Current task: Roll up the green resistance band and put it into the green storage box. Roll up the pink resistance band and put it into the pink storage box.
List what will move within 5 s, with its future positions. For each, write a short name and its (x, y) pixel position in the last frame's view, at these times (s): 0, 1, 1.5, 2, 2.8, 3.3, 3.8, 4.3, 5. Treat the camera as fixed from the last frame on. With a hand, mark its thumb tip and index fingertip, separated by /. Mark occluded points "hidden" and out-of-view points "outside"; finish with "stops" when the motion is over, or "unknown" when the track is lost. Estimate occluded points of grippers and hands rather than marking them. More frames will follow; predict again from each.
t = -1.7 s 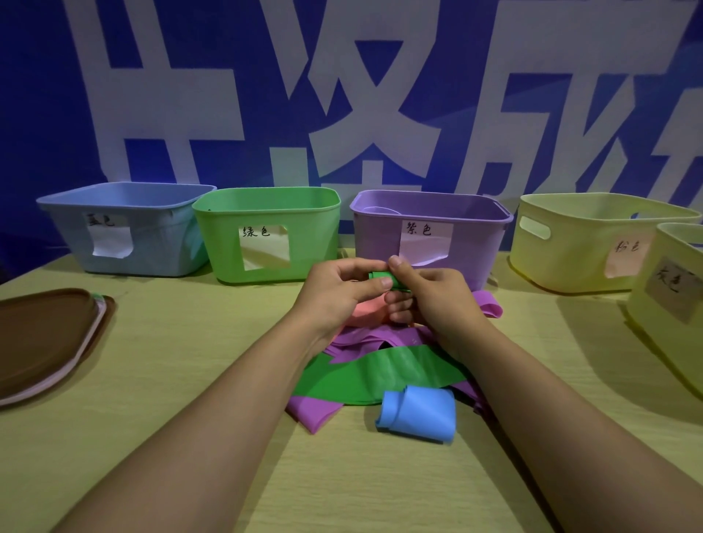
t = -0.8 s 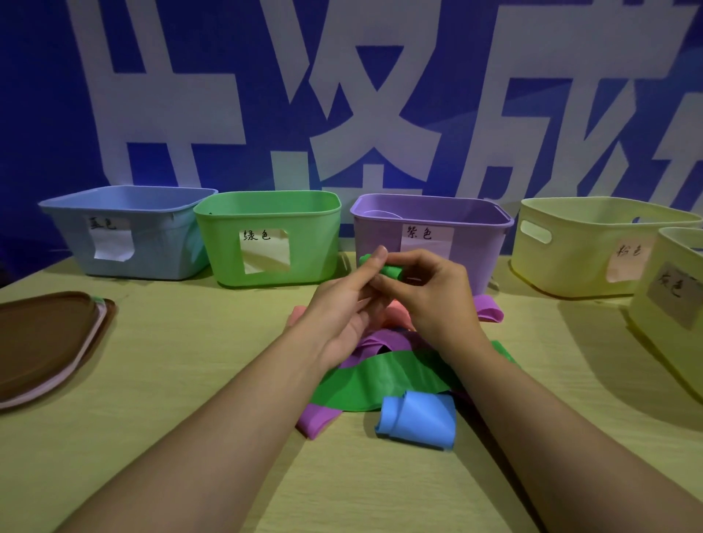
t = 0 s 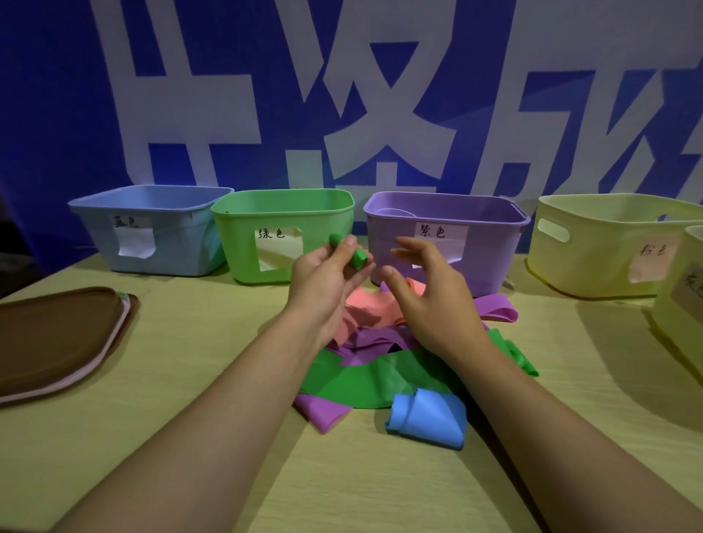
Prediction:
pink resistance band: (368, 310) (368, 310) (368, 310) (335, 309) (343, 261) (405, 187) (382, 158) (394, 221) (401, 346)
left hand: (354, 244)/(361, 249) (322, 199)/(312, 189) (365, 256)/(363, 251) (349, 359)/(362, 326) (340, 212)/(346, 212) (368, 85)/(375, 91) outside/(378, 6) (363, 49)/(373, 61) (371, 192)/(374, 195)
right hand: (385, 267)/(399, 239) (371, 275)/(383, 257) (375, 281)/(386, 269) (365, 303)/(372, 294) (355, 285)/(368, 261) (386, 263)/(416, 226) (399, 114)/(391, 125) (390, 344)/(405, 345) (430, 334)/(456, 361)

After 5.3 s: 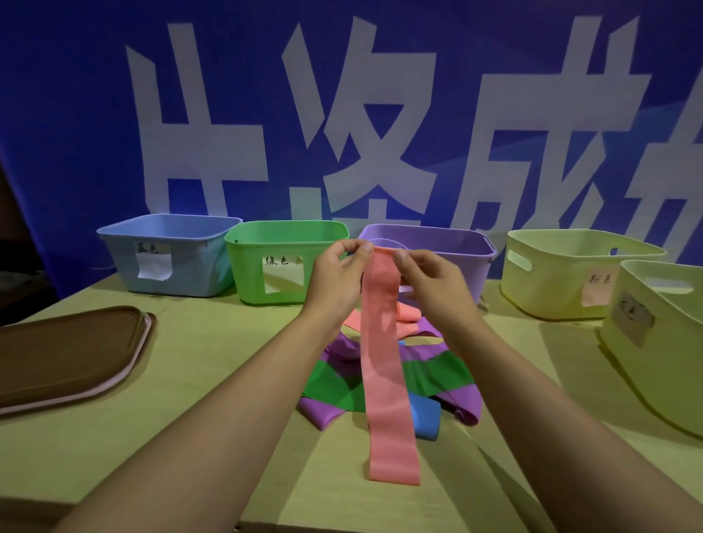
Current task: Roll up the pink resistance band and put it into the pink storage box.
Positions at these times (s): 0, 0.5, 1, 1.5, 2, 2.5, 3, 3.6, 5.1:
pink resistance band: (383, 363) (381, 375) stops
left hand: (369, 242)/(371, 247) (364, 261)/(365, 260) (369, 262)/(369, 261) (374, 275)/(372, 272) (372, 278)/(373, 272) (370, 278)/(373, 272) (374, 280)/(375, 281) (374, 290)/(374, 279) (377, 295)/(375, 286)
right hand: (396, 250)/(388, 257) (391, 270)/(386, 270) (388, 273)/(384, 266) (386, 274)/(383, 274) (389, 273)/(383, 284) (389, 280)/(388, 279) (384, 286)/(386, 280) (390, 271)/(383, 293) (389, 276)/(383, 300)

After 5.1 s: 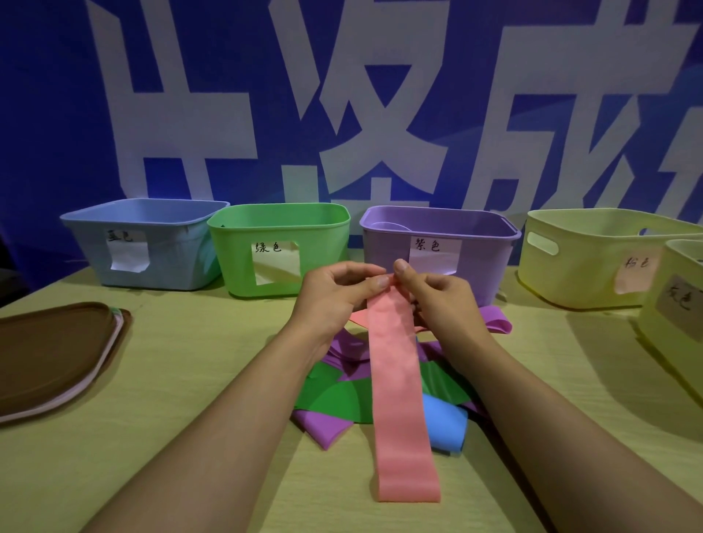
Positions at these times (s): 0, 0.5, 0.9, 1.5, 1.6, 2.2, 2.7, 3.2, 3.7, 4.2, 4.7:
pink resistance band: (398, 385) (396, 380) (396, 377) (395, 370) (394, 369) (389, 362) (390, 358) (393, 346) (385, 342) (381, 339) (386, 332)
left hand: (386, 284)/(384, 274) (388, 289)/(383, 276) (384, 274)/(387, 286) (389, 288)/(384, 278) (389, 289)/(384, 278) (381, 266)/(388, 288) (388, 279)/(390, 285) (387, 289)/(384, 280) (379, 272)/(383, 288) (382, 284)/(381, 283) (388, 293)/(384, 281)
right hand: (401, 262)/(393, 290) (396, 276)/(391, 285) (396, 277)/(390, 279) (402, 263)/(390, 293) (400, 268)/(392, 295) (393, 284)/(386, 287) (405, 261)/(391, 293) (395, 277)/(389, 297) (393, 286)/(385, 283) (395, 273)/(389, 282) (394, 274)/(390, 298)

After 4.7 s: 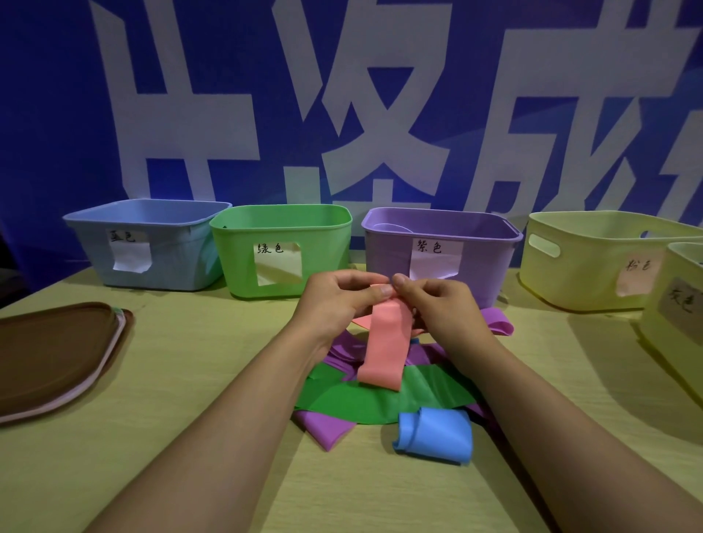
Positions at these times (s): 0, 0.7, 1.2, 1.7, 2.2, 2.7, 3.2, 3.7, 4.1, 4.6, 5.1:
pink resistance band: (388, 333) (385, 322) (390, 318) (387, 308) (388, 304) (394, 303) (388, 296) (397, 294) (388, 295) (385, 289) (379, 287)
left hand: (390, 294)/(386, 283) (387, 273)/(388, 288) (391, 288)/(388, 280) (384, 265)/(391, 286) (387, 279)/(387, 280) (394, 296)/(390, 280) (386, 271)/(392, 293) (392, 288)/(393, 285) (395, 303)/(393, 285) (394, 294)/(386, 281) (388, 297)/(380, 274)
right hand: (396, 276)/(392, 299) (394, 277)/(390, 276) (403, 266)/(397, 297) (396, 279)/(392, 278) (404, 263)/(392, 286) (402, 271)/(395, 294) (398, 279)/(392, 282) (410, 259)/(395, 291) (400, 272)/(397, 300) (397, 279)/(392, 289) (394, 285)/(389, 284)

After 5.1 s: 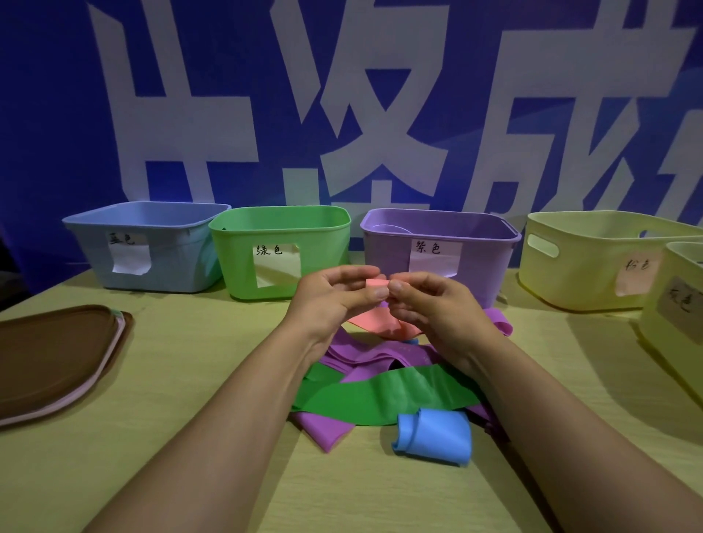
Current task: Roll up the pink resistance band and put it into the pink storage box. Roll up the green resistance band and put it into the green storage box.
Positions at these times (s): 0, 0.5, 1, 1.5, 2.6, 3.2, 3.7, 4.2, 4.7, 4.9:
pink resistance band: (378, 288) (393, 291) (402, 289) (428, 264) hidden hidden hidden hidden hidden hidden
green resistance band: (386, 396) (386, 396) (386, 396) (386, 396) (386, 396) (386, 396) (405, 383) (412, 362) (407, 323) (396, 315)
left hand: (387, 298)/(379, 275) (388, 301)/(386, 265) (391, 297)/(386, 266) (396, 262)/(398, 258) (526, 227)/(502, 212) (423, 283)/(402, 258) (413, 383)/(406, 350) (406, 386)/(391, 373) (334, 317)/(328, 315) (322, 255)/(321, 250)
right hand: (392, 286)/(388, 285) (402, 285)/(385, 287) (406, 288)/(388, 289) (432, 262)/(419, 262) (579, 222)/(586, 217) (489, 266)/(490, 248) (431, 357)/(455, 354) (457, 339)/(472, 333) (489, 310)/(505, 307) (464, 317)/(472, 323)

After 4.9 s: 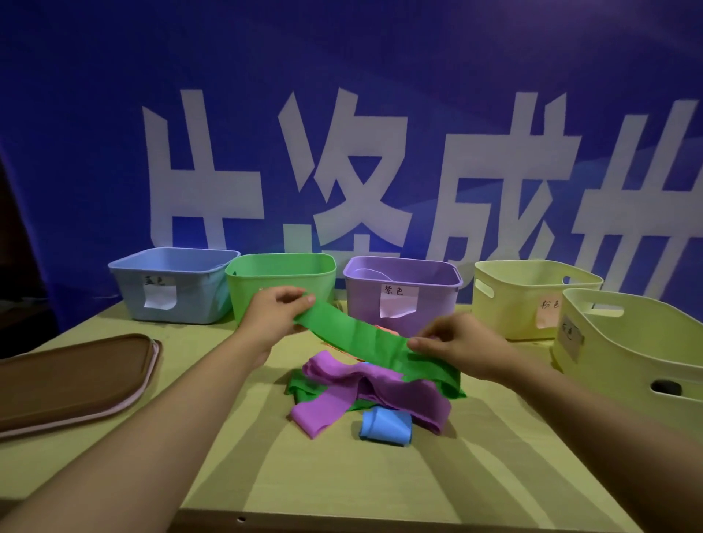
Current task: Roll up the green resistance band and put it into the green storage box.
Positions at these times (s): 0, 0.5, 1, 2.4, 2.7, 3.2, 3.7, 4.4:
green resistance band: (373, 343) (373, 354) (340, 344) (373, 329) (370, 369) (371, 404) (375, 427) (373, 421)
left hand: (312, 299)/(312, 295) (348, 243)/(350, 239) (287, 281)/(285, 278) (365, 180)/(368, 190) (363, 249)/(365, 260) (362, 294)/(364, 298) (362, 314)/(363, 311) (363, 320)/(361, 308)
right hand: (406, 342)/(414, 346) (381, 402)/(384, 413) (395, 352)/(391, 324) (390, 171)/(386, 192) (377, 242)/(381, 267) (372, 291)/(369, 306) (372, 306)/(370, 327) (370, 315)/(367, 316)

